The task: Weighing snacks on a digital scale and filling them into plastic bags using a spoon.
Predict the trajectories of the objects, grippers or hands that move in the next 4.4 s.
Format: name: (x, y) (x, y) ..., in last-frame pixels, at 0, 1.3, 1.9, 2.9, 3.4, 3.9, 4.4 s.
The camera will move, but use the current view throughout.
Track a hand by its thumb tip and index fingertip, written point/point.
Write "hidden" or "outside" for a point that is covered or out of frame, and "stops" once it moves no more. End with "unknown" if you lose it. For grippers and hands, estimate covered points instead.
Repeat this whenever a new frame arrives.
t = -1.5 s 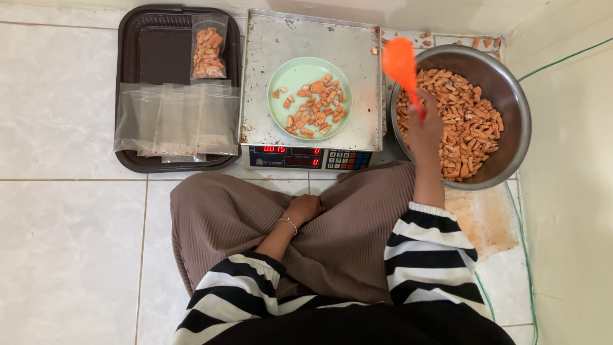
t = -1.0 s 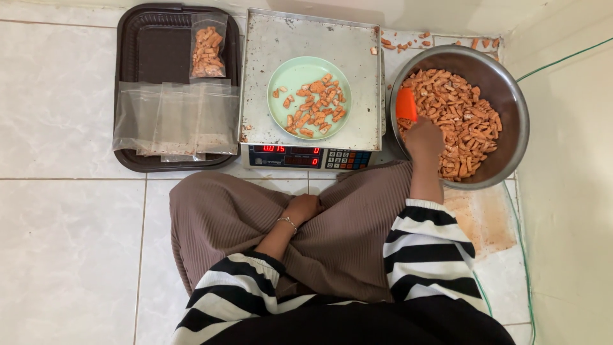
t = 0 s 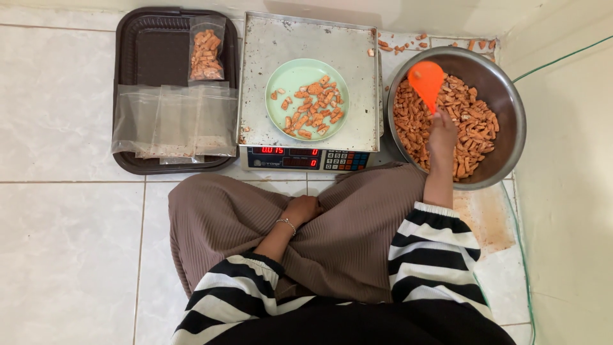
orange plastic spoon: (427, 83) (407, 110) (414, 80) (407, 111) (411, 104) (414, 78) (426, 83)
right hand: (441, 115)/(438, 109) (421, 128)/(419, 124) (431, 117)/(425, 106) (421, 123)/(419, 129) (428, 126)/(424, 123) (429, 116)/(423, 109) (428, 116)/(437, 110)

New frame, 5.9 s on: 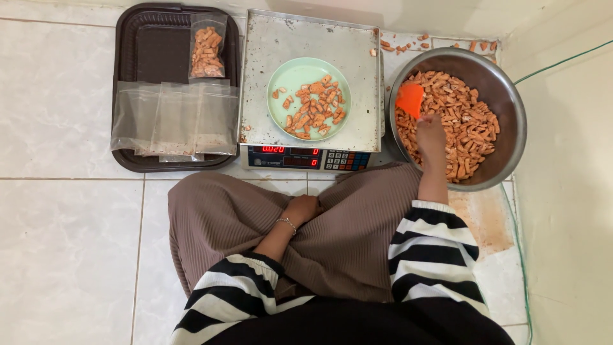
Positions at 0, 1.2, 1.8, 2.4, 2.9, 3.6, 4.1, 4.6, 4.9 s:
orange plastic spoon: (410, 100) (413, 110) (414, 99) (382, 82) (412, 105) (409, 104) (423, 100) (366, 86) (424, 84)
right hand: (424, 120)/(423, 120) (422, 125)/(425, 123) (429, 122)/(425, 120) (408, 114)/(402, 111) (425, 126)/(424, 124) (425, 123)/(420, 122) (437, 122)/(431, 121) (396, 118)/(392, 106) (431, 114)/(433, 107)

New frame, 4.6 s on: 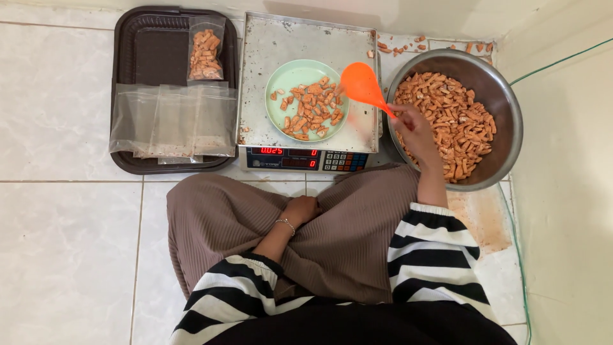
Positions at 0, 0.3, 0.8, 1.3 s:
orange plastic spoon: (364, 86) (422, 84) (401, 109) (409, 104)
right hand: (394, 118)/(391, 107) (429, 114)/(432, 107) (416, 131)/(415, 123) (425, 126)/(421, 124)

